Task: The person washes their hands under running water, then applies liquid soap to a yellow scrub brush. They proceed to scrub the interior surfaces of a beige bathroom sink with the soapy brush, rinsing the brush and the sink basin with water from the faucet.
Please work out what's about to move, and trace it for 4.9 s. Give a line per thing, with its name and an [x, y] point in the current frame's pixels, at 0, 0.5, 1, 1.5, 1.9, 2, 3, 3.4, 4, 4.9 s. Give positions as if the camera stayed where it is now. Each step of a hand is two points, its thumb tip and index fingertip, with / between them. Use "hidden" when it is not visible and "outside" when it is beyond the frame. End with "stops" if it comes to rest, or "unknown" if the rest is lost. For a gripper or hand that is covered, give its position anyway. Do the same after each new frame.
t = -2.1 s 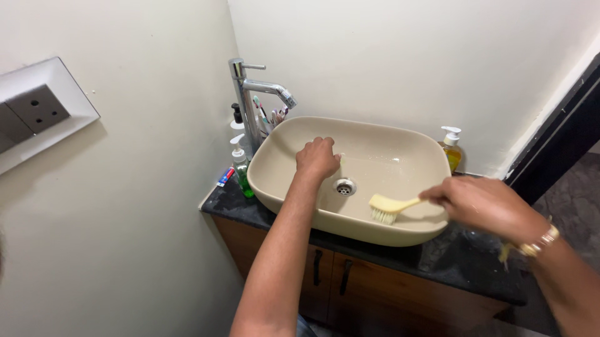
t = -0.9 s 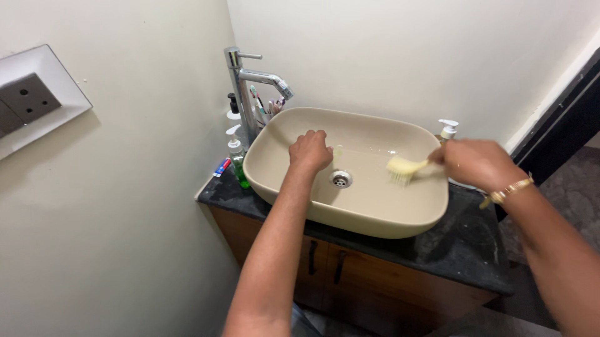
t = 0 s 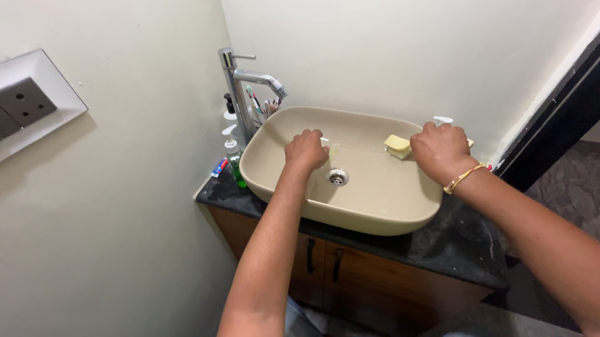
yellow scrub brush: [400, 146] [396, 147] [347, 145] [334, 141] [303, 133] [301, 137] [348, 151] [354, 152] [298, 142] [317, 169]
left hand: [327, 149]/[320, 137] [325, 146]/[317, 135] [323, 141]/[315, 129] [348, 135]/[352, 143] [304, 146]/[299, 146] [300, 150]/[293, 151] [335, 165]/[334, 166] [338, 166]/[337, 168] [293, 155]/[292, 158] [291, 172]/[292, 174]
right hand: [428, 151]/[431, 153] [422, 148]/[421, 148] [366, 153]/[367, 153] [349, 147]/[338, 146] [363, 124]/[358, 123] [371, 122]/[366, 122] [373, 126]/[369, 128] [371, 128]/[372, 135] [372, 136]/[376, 143] [370, 148]/[378, 152]

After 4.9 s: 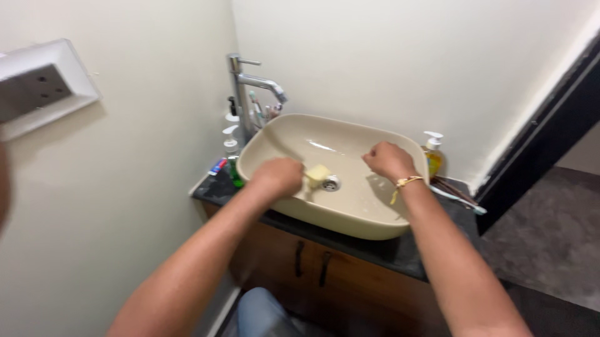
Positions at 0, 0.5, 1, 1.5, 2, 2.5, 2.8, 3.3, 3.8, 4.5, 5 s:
yellow scrub brush: [315, 175] [299, 156] [344, 158] [354, 156] [339, 147] [360, 153] [307, 139] [321, 140] [309, 142] [290, 169] [314, 187]
left hand: [291, 176]/[292, 179] [294, 166]/[292, 168] [337, 173]/[337, 174] [338, 172]/[340, 172] [342, 162]/[343, 166] [352, 166]/[352, 168] [310, 153]/[310, 157] [321, 156]/[321, 158] [310, 152]/[309, 156] [277, 176]/[277, 178] [292, 180]/[291, 183]
right hand: [367, 157]/[374, 160] [368, 159]/[377, 165] [373, 148]/[379, 155] [375, 145]/[380, 151] [378, 141]/[383, 150] [378, 138]/[383, 148] [380, 138]/[385, 149] [381, 137]/[385, 147] [381, 136]/[385, 146] [378, 139]/[382, 149] [376, 139]/[381, 150]

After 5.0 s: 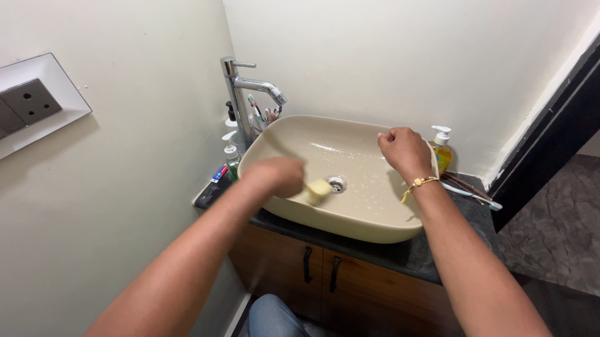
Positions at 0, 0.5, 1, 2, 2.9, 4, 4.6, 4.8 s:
yellow scrub brush: [316, 188] [343, 204] [360, 205] [339, 188] [365, 176] [335, 144] [352, 145] [324, 140]
left hand: [293, 182]/[292, 184] [311, 192]/[308, 198] [327, 186]/[323, 188] [323, 184]/[321, 183] [346, 183]/[344, 187] [337, 162]/[337, 166] [352, 166]/[352, 169] [325, 153]/[325, 157]

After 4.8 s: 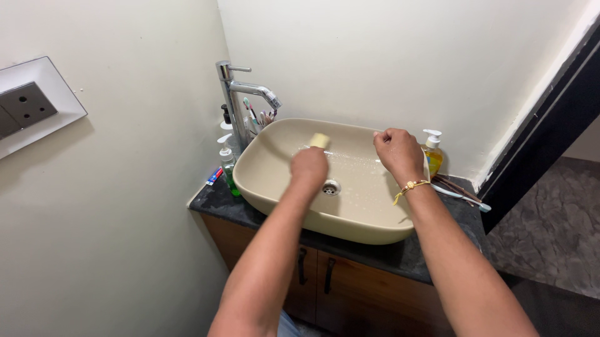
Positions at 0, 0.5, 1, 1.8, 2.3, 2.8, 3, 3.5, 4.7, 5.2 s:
yellow scrub brush: [318, 143] [374, 157] [371, 160] [355, 162] [362, 152] [322, 149] [290, 177] [292, 188] [315, 158] [338, 199]
left hand: [318, 156]/[318, 160] [366, 173]/[366, 175] [362, 174]/[362, 175] [354, 143]/[364, 161] [323, 163]/[325, 156] [278, 133]/[278, 130] [279, 135]/[278, 131] [279, 136]/[274, 130] [286, 137]/[272, 128] [291, 138]/[276, 128]
right hand: [376, 135]/[380, 145] [376, 135]/[380, 144] [376, 136]/[379, 145] [358, 153]/[356, 168] [375, 165]/[382, 154] [334, 153]/[337, 154] [305, 170]/[307, 169] [308, 178]/[308, 179] [328, 159]/[336, 167] [360, 189]/[364, 190]

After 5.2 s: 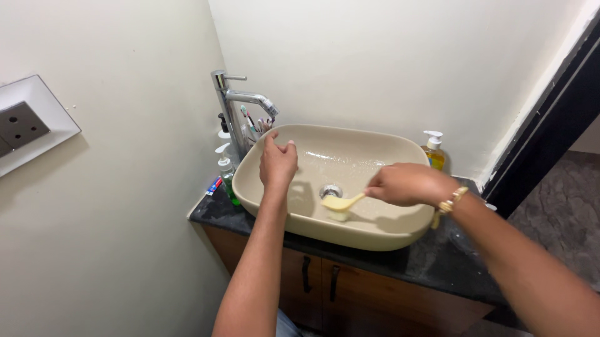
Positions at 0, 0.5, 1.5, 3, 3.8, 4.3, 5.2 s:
yellow scrub brush: [342, 204] [372, 184] [319, 161] [391, 198] [385, 189] [391, 172] [388, 165]
left hand: [291, 144]/[276, 133] [297, 146]/[281, 133] [300, 150]/[283, 136] [306, 153]/[289, 137] stops
right hand: [364, 193]/[369, 194] [396, 183]/[401, 185] [343, 168]/[337, 168] [407, 205]/[424, 205] [407, 198]/[416, 202] [412, 180]/[417, 187] [410, 166]/[409, 167]

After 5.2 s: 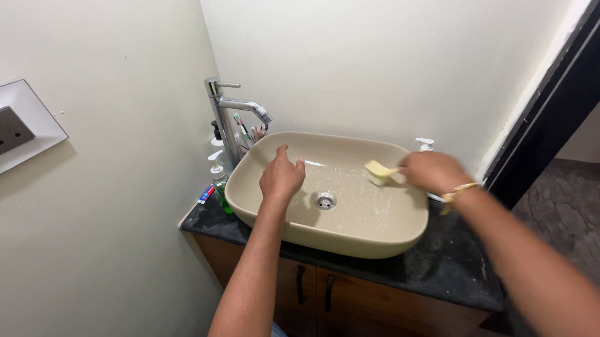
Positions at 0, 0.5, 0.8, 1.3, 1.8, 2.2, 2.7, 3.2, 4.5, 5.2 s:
yellow scrub brush: [382, 171] [377, 195] [360, 190] [341, 189] [332, 188] [323, 187] [343, 221] [335, 219] [385, 195] [359, 166]
left hand: [301, 161]/[282, 144] [301, 160]/[282, 143] [301, 160]/[282, 143] [308, 163]/[296, 150] [336, 168]/[338, 185] [313, 191]/[305, 191] [313, 213]/[311, 214] [294, 214]/[299, 216] [353, 194]/[355, 197] [338, 177]/[338, 172]
right hand: [403, 172]/[402, 173] [395, 195]/[397, 196] [376, 195]/[378, 195] [360, 194]/[360, 194] [335, 176]/[328, 185] [332, 179]/[326, 178] [378, 151]/[372, 153] [379, 153]/[375, 154] [390, 144]/[385, 143] [387, 146]/[382, 146]

